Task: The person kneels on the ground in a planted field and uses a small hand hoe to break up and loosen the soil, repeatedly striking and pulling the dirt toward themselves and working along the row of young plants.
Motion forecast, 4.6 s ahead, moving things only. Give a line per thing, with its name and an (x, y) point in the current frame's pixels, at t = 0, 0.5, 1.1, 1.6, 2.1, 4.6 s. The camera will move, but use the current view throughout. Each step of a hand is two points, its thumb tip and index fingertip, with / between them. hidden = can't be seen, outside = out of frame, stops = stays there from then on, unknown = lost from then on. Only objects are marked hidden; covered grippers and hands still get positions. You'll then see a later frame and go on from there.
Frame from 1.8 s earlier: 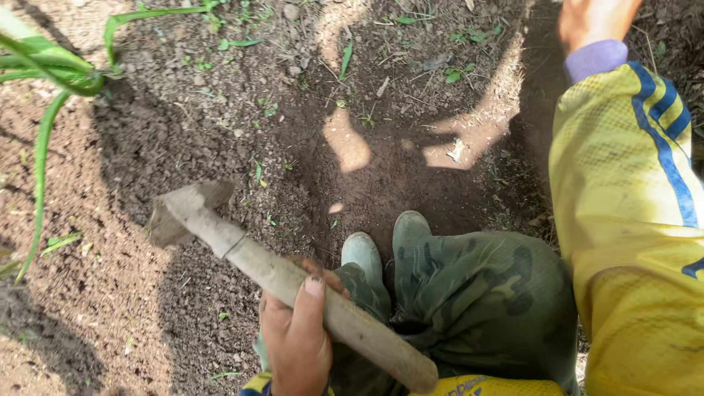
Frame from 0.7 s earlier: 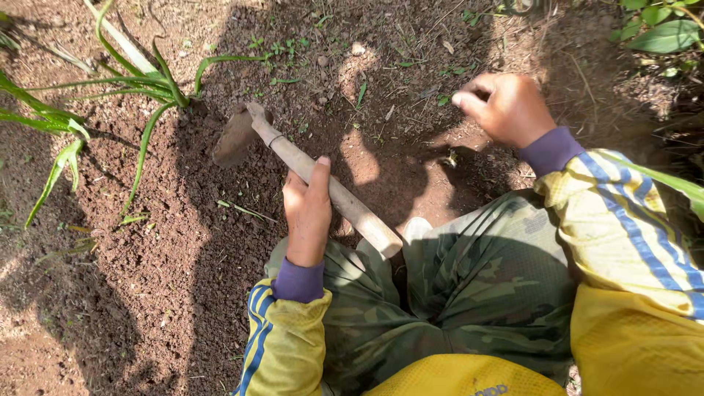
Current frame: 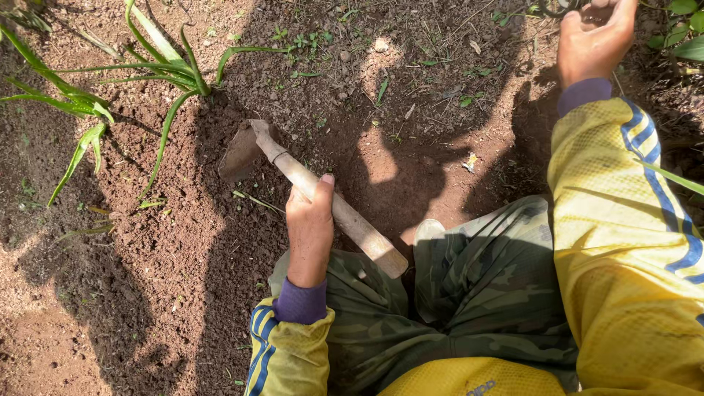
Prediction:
left hand: (327, 177)/(327, 190) (334, 173)/(335, 183) (333, 171)/(334, 177) (332, 172)/(333, 179) stops
right hand: (580, 21)/outside (575, 8)/(585, 1) (561, 21)/(580, 8) (564, 18)/(573, 10) (567, 22)/(581, 6) unknown

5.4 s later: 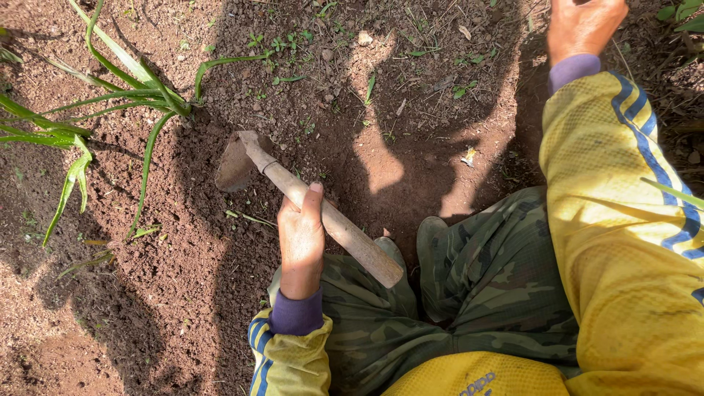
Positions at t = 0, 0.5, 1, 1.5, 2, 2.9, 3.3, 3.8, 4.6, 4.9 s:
small hand hoe with wooden handle: (301, 197) (305, 189) (311, 168) (467, 150) (460, 131) (441, 152) (446, 157) (434, 153) (430, 156) (443, 129)
left hand: (315, 188)/(321, 198) (319, 178)/(323, 190) (345, 188)/(331, 188) (254, 217)/(254, 212) (301, 252)/(279, 232) (267, 207)/(264, 205) (381, 228)/(387, 221) (405, 247)/(405, 233) (406, 248)/(406, 238) (411, 250)/(411, 243)
right hand: outside (541, 11)/(540, 11) (353, 243)/(352, 215) (450, 166)/(450, 175) (445, 162)/(452, 168) (428, 176)/(443, 179) (432, 177)/(443, 186) (424, 176)/(430, 189) (419, 180)/(430, 190) (426, 165)/(433, 172)

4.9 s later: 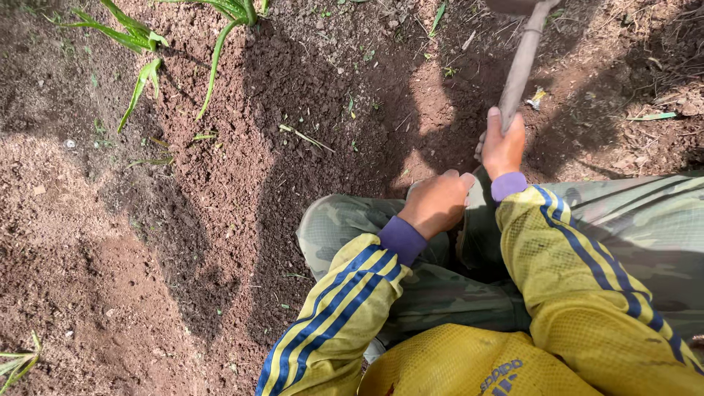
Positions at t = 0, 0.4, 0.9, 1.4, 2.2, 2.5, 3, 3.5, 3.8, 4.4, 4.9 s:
small hand hoe with wooden handle: (517, 75) (498, 80) (501, 79) (483, 69) (458, 88) (450, 100) (446, 109) (449, 116) (523, 63) (526, 102) (516, 113)
left hand: (464, 195)/(464, 189) (464, 197)/(466, 189) (467, 198)/(470, 189) (468, 199)/(471, 191) (470, 197)/(472, 191) (471, 197)/(473, 191) (473, 197)/(478, 190) (476, 197)/(484, 189) (477, 193)/(483, 186) (489, 207)/(491, 193) (479, 206)/(482, 194)
right hand: (490, 115)/(495, 125) (480, 116)/(481, 129) (481, 114)/(480, 128) (466, 109)/(474, 118) (459, 121)/(479, 121) (453, 123)/(474, 121) (454, 137)/(475, 134) (456, 144)/(477, 142) (495, 114)/(514, 115) (508, 131)/(528, 136) (498, 145)/(518, 148)

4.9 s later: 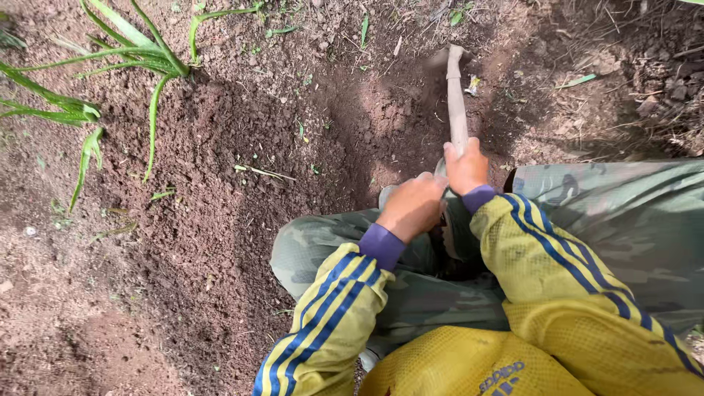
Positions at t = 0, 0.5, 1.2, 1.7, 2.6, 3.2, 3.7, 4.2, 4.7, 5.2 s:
small hand hoe with wooden handle: (455, 106) (459, 106) (470, 65) (471, 70) (458, 119) (456, 133) (470, 122) (470, 122) hidden hidden
left hand: (441, 202)/(441, 189) (444, 204)/(443, 191) (443, 201)/(446, 194) (444, 204)/(451, 194) (453, 203)/(455, 197) (461, 220)/(460, 206) (489, 225)/(485, 220) (486, 189)/(479, 183) (397, 154)/(383, 161) (433, 154)/(415, 143)
right hand: (447, 139)/(466, 138) (446, 137)/(460, 140) (449, 115)/(463, 116) (450, 121)/(465, 125) (444, 152)/(457, 158) (449, 160)/(465, 150) (420, 123)/(420, 122) (399, 120)/(407, 102) (248, 123)/(244, 95) (378, 128)/(388, 122)

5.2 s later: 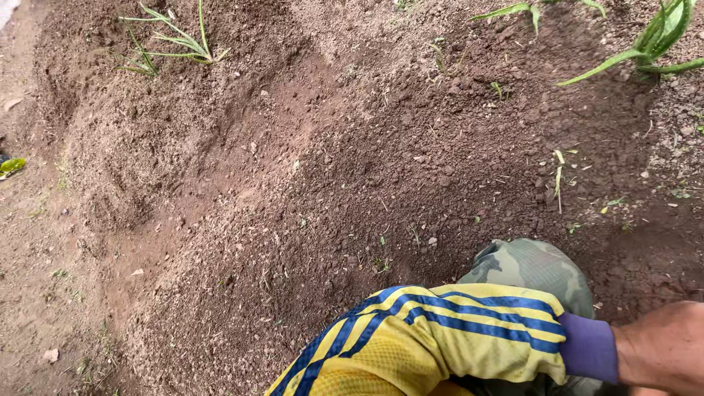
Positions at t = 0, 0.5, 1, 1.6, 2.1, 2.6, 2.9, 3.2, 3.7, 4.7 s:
small hand hoe with wooden handle: hidden hidden (685, 376) (676, 395) outside outside (698, 378) outside (674, 359) (668, 346)
left hand: (700, 383)/(702, 356) outside outside outside outside outside outside outside outside outside
right hand: (649, 288)/(655, 295) (668, 346)/(670, 355) (695, 365)/(685, 374) (667, 376)/(659, 388) (664, 380)/(655, 389) outside/(696, 393) (701, 369)/(685, 379) outside outside/(685, 375) (685, 347)/(661, 357)

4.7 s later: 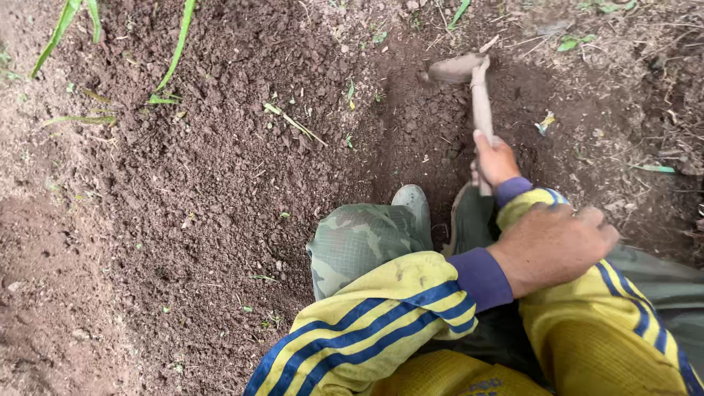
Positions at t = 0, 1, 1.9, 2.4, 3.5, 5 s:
small hand hoe with wooden handle: (482, 112) (468, 101) (497, 115) (502, 118) (516, 104) (484, 112)
left hand: (592, 244)/(591, 238) (585, 251)/(593, 241) (578, 251)/(582, 243) stops
right hand: (478, 128)/(475, 146) (465, 127)/(473, 136) (486, 138)/(486, 152) (487, 139)/(479, 155) (492, 122)/(505, 133) (479, 131)/(485, 144)

